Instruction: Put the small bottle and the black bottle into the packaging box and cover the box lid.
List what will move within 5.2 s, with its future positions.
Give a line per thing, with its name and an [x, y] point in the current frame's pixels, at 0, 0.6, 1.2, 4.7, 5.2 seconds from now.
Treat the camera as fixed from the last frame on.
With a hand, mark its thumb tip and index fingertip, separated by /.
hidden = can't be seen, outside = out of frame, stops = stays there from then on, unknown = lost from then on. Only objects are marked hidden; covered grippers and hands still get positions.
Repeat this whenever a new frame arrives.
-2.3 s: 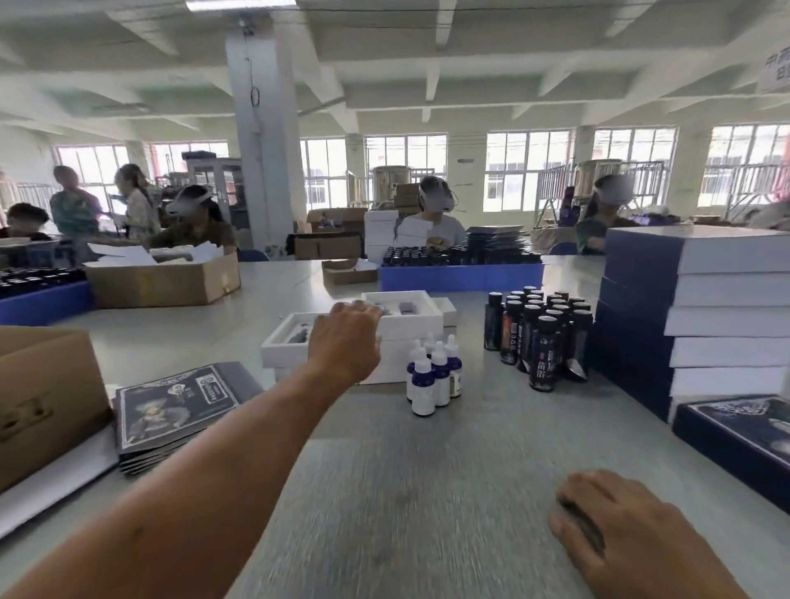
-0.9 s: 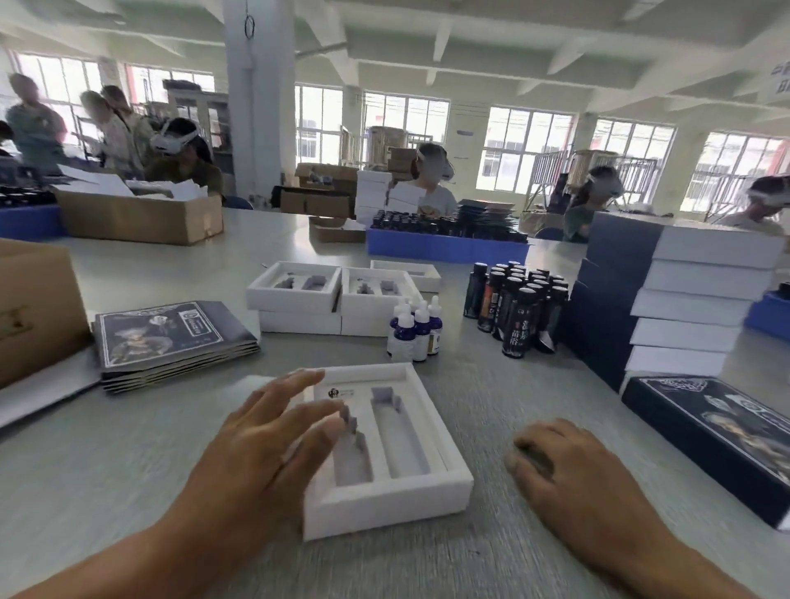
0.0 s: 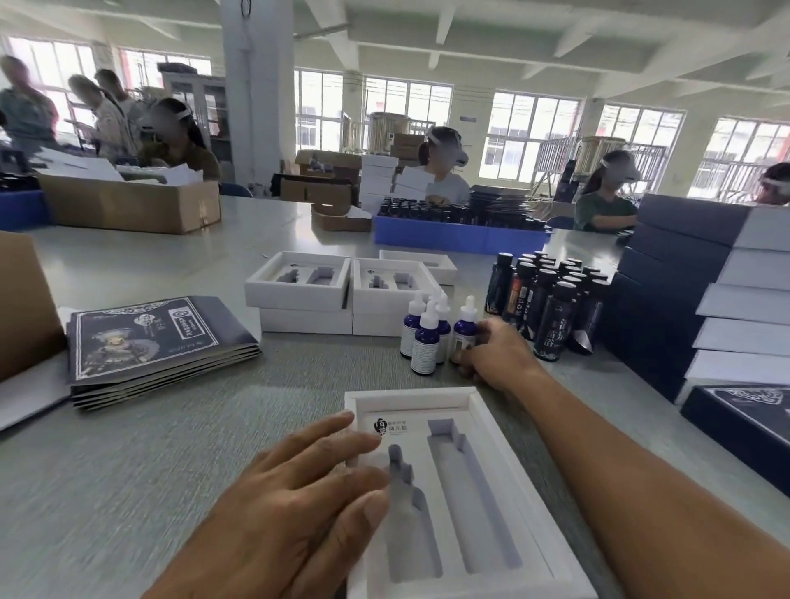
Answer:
white packaging tray: [451, 506] [481, 564] [464, 533] [498, 514] outside
small blue dropper bottle: [464, 336] [501, 481] [452, 587] [460, 544] outside
black bottle: hidden hidden hidden [617, 347] [516, 486]
left hand: [380, 495]/[400, 485] [403, 555]/[411, 462] [405, 498]/[421, 473] [450, 541]/[480, 528] outside/[500, 539]
right hand: [458, 359]/[462, 336] [480, 507]/[496, 437] outside/[448, 497] [594, 364]/[610, 376] [497, 530]/[507, 418]

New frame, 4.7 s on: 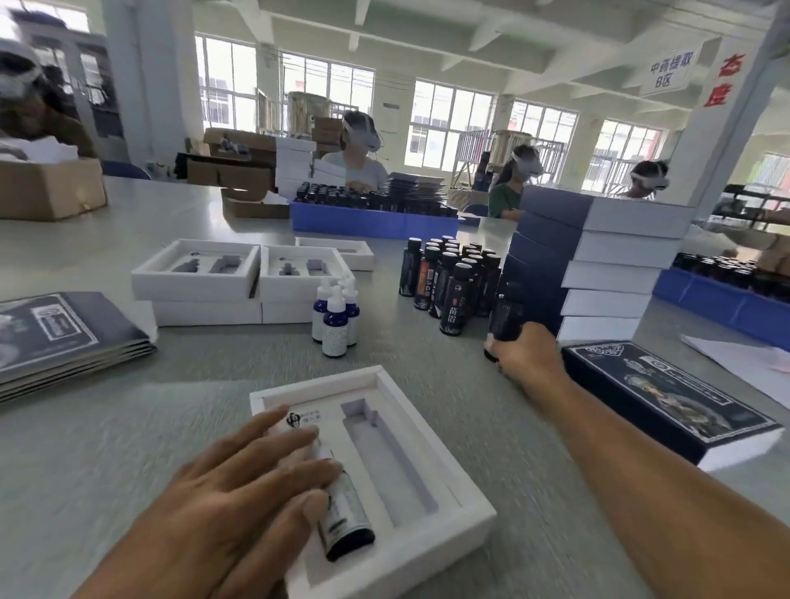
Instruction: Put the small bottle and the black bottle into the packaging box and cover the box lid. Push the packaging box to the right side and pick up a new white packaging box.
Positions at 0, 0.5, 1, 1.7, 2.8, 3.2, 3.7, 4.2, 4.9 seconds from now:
white packaging tray: [377, 475] [380, 583] [377, 563] [380, 563] [369, 552] [374, 516] [373, 520] [434, 488] [454, 482]
small blue dropper bottle: [338, 506] [368, 591] [369, 585] [370, 586] [382, 580] [397, 536] [489, 513] stops
black bottle: [505, 321] [392, 453] [402, 511] [407, 516] [396, 496] [386, 467] [381, 470] [435, 454] [456, 445]
navy printed box sleeve: [56, 331] [56, 331] [56, 331] [56, 331] [56, 331] [56, 331] [36, 333] [175, 401] [258, 428]
left hand: [326, 505]/[365, 491] [344, 577]/[379, 497] [350, 561]/[377, 505] [348, 562]/[378, 513] [361, 585]/[374, 508] outside/[382, 503] [86, 384]/[51, 344] [230, 486]/[225, 455] [160, 439]/[143, 381]
right hand: [486, 338]/[501, 347] [375, 489]/[389, 390] [388, 558]/[394, 455] [420, 516]/[397, 465] [413, 490]/[400, 451] [423, 460]/[421, 435] [442, 463]/[424, 458] [475, 461]/[476, 438] [492, 462]/[496, 412]

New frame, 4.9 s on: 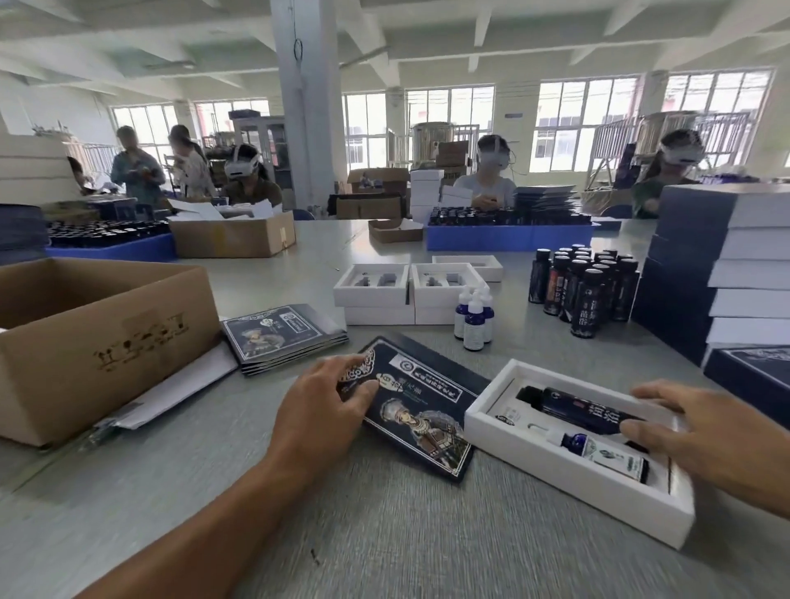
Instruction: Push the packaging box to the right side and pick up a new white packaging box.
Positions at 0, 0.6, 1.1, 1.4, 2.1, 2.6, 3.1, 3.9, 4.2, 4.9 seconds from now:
white packaging tray: [580, 445] [581, 441] [582, 440] [578, 436] [575, 436] [593, 439] [588, 431] [582, 438] [582, 439] [584, 465]
black bottle: [580, 413] [582, 411] [582, 411] [581, 407] [579, 406] [601, 411] stops
navy printed box sleeve: [413, 401] [412, 395] [422, 386] [415, 391] [430, 400] [411, 404] [410, 406] [406, 404] [408, 406] [410, 411]
left hand: [375, 379]/[362, 347] [359, 348]/[356, 322] [380, 351]/[374, 323] [364, 347]/[357, 331] [383, 364]/[378, 341] [352, 371]/[351, 362] [351, 372]/[352, 366] [348, 373]/[348, 367] stops
right hand: [615, 428]/[621, 393] [618, 421]/[620, 396] [619, 420]/[619, 393] [618, 420]/[620, 392] [615, 421]/[617, 392] [630, 435]/[649, 390] [631, 435]/[649, 397] [630, 436]/[652, 409] [624, 439]/[642, 408] [612, 454]/[608, 401]

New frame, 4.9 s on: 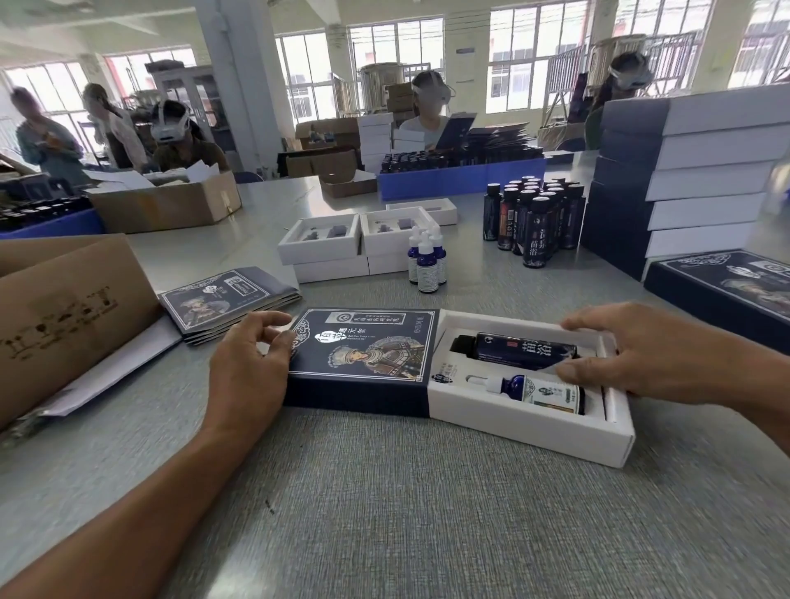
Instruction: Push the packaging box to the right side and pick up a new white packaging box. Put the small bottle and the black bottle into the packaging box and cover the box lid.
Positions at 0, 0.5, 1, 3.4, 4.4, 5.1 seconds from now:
white packaging tray: [531, 383] [544, 384] [546, 384] outside hidden hidden
navy printed box sleeve: [360, 356] [371, 361] [379, 364] outside [711, 263] [711, 263]
left hand: [288, 328]/[291, 315] [305, 333]/[304, 314] [328, 337]/[318, 313] [388, 396]/[384, 357] [434, 385]/[435, 353] [363, 288]/[354, 259]
right hand: [553, 368]/[551, 321] [569, 368]/[551, 321] [565, 370]/[552, 316] outside [674, 212]/[666, 254] [500, 345]/[512, 348]

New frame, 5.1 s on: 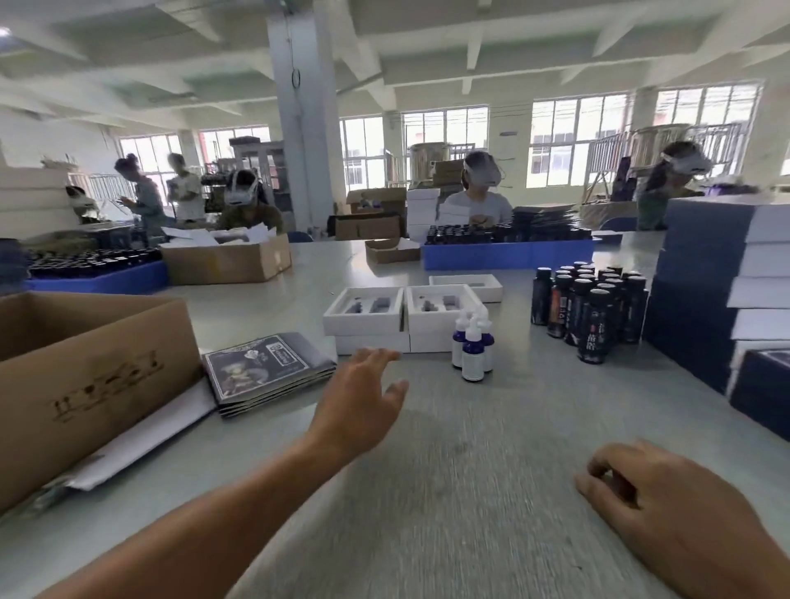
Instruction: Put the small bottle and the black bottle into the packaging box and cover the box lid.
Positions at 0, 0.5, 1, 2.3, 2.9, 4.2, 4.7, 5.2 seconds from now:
white packaging tray: [443, 308] [451, 304] [446, 259] [486, 498] [480, 490] [471, 499] [484, 482] [495, 444]
small blue dropper bottle: [473, 352] [473, 352] [473, 352] [473, 352] [472, 352] [456, 508] [471, 502] [468, 474]
left hand: [408, 377]/[401, 344] [432, 318]/[434, 300] [438, 288]/[432, 271] [414, 458]/[442, 442] [417, 462]/[439, 434] [435, 469]/[451, 446] [460, 501]/[477, 482] [470, 472]/[488, 452]
right hand: [567, 471]/[581, 474] [558, 457]/[580, 454] [562, 453]/[576, 439] [497, 370]/[517, 389] [448, 349]/[482, 357] [448, 502]/[458, 504] [554, 388]/[554, 401] [572, 334]/[604, 345]

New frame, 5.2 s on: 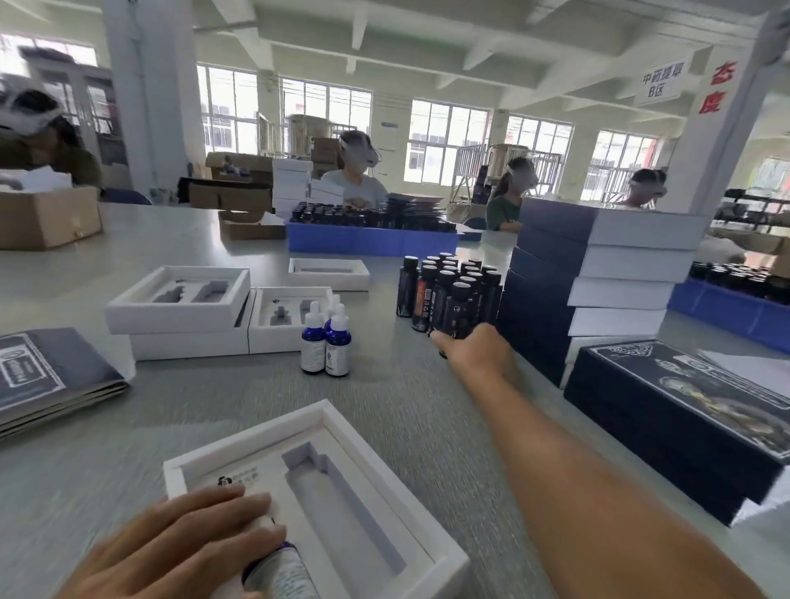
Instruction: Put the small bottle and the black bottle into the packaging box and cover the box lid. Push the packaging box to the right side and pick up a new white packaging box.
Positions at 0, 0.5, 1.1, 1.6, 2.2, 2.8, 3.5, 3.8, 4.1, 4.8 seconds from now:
white packaging tray: [321, 519] [305, 558] [268, 593] [264, 595] [267, 591] outside [411, 597] [400, 579] [397, 580] [460, 546]
small blue dropper bottle: [278, 572] outside outside outside outside outside outside stops
black bottle: [456, 317] [420, 342] [319, 538] [319, 540] [305, 537] [350, 546] [398, 538] [397, 532] [400, 541] [454, 510]
navy printed box sleeve: [49, 371] [49, 371] [49, 371] [49, 371] [49, 371] [49, 371] [49, 371] [8, 370] [55, 388] [234, 487]
left hand: [275, 578]/[316, 520] [246, 588]/[294, 533] outside/[295, 514] outside/[294, 518] outside/[293, 525] outside/[342, 548] outside/[389, 543] [54, 419]/[22, 375] [53, 461]/[32, 438] [111, 511]/[81, 444]
right hand: [435, 331]/[464, 342] [413, 353]/[434, 364] [316, 535]/[341, 485] [313, 547]/[340, 492] [300, 560]/[344, 528] [374, 563]/[393, 539] [451, 575]/[432, 520] [460, 550]/[443, 500] [462, 551]/[438, 498] [504, 547]/[495, 452]

